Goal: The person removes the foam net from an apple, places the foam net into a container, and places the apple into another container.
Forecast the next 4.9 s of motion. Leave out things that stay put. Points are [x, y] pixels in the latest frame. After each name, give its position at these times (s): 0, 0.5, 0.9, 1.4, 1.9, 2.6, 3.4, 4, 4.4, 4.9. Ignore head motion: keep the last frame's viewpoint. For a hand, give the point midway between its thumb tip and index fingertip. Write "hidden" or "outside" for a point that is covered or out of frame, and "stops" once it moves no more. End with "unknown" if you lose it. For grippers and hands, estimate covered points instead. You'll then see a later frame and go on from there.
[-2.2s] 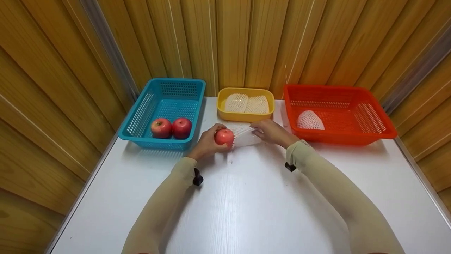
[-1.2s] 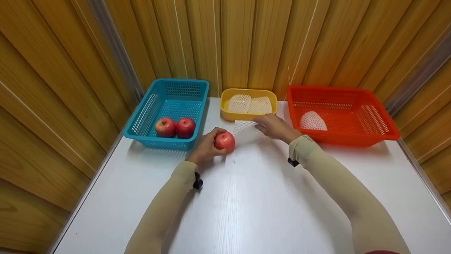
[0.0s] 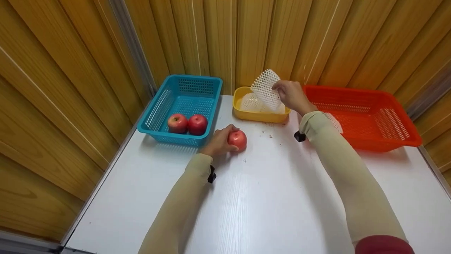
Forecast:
white foam net: [266, 89] [271, 89] [272, 95] [270, 99] [271, 99] [275, 100] stops
right hand: [279, 93] [281, 92] [281, 96] [276, 105] [278, 108] [269, 107] [266, 114] [263, 116] [256, 118] [254, 118]

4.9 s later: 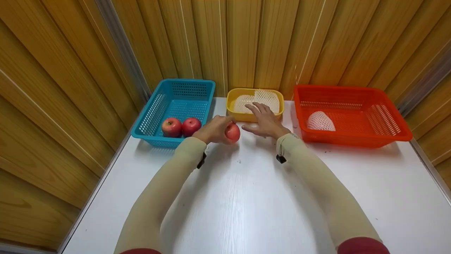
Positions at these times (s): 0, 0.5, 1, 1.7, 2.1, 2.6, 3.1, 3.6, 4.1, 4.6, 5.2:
red apple: [233, 133] [224, 117] [208, 105] [192, 101] [185, 102] [182, 103] [182, 104] [188, 102] [195, 105] [197, 107] [198, 112]
left hand: [239, 135] [231, 120] [216, 108] [198, 103] [192, 105] [188, 106] [188, 106] [193, 106] [199, 109] [199, 110] [201, 114]
right hand: [248, 119] [244, 119] [238, 119] [221, 121] [213, 122] [204, 124] stops

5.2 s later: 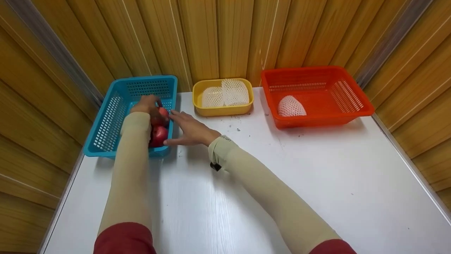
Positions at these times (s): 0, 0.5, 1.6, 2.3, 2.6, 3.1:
left hand: [166, 115] [166, 115] [165, 118] [164, 107] [167, 97] [177, 89]

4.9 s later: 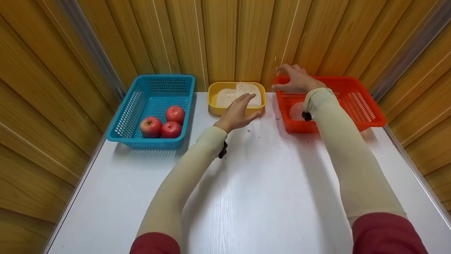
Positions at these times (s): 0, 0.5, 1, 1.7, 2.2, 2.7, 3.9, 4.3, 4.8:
red apple in white foam net: [298, 111] [298, 111] [298, 111] [298, 111] [298, 111] [298, 111] [296, 112] [297, 106] [299, 99]
left hand: [263, 106] [277, 114] [292, 117] stops
right hand: [278, 81] [286, 84] [291, 88] [292, 93] [297, 106] [296, 109] [298, 113] [299, 104] [300, 97]

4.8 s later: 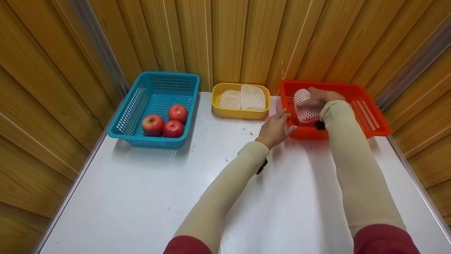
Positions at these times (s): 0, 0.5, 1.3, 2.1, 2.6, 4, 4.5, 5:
red apple in white foam net: [305, 104] [307, 99] [302, 99] [302, 97] [298, 96] [269, 108] [259, 117] [247, 123]
left hand: [297, 124] [297, 124] [293, 123] [274, 119] [256, 118] [231, 121] [229, 122] [225, 123]
right hand: [306, 102] [306, 96] [305, 98] [308, 100] [302, 100] [273, 112] [262, 120] [250, 126]

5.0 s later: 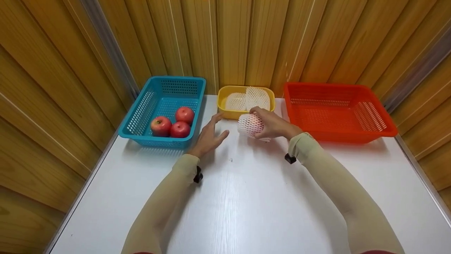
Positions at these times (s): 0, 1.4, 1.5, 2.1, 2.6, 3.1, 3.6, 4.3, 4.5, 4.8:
red apple in white foam net: [251, 124] [238, 132] [239, 132] [239, 133] [242, 131] [244, 130] [247, 130] [244, 130] [242, 131] [237, 131]
left hand: [230, 125] [225, 125] [224, 125] [228, 133] [231, 133] [236, 130] [241, 130] [243, 132] [240, 133] [238, 134]
right hand: [254, 127] [243, 134] [243, 134] [242, 133] [248, 132] [254, 133] [256, 134] [254, 132] stops

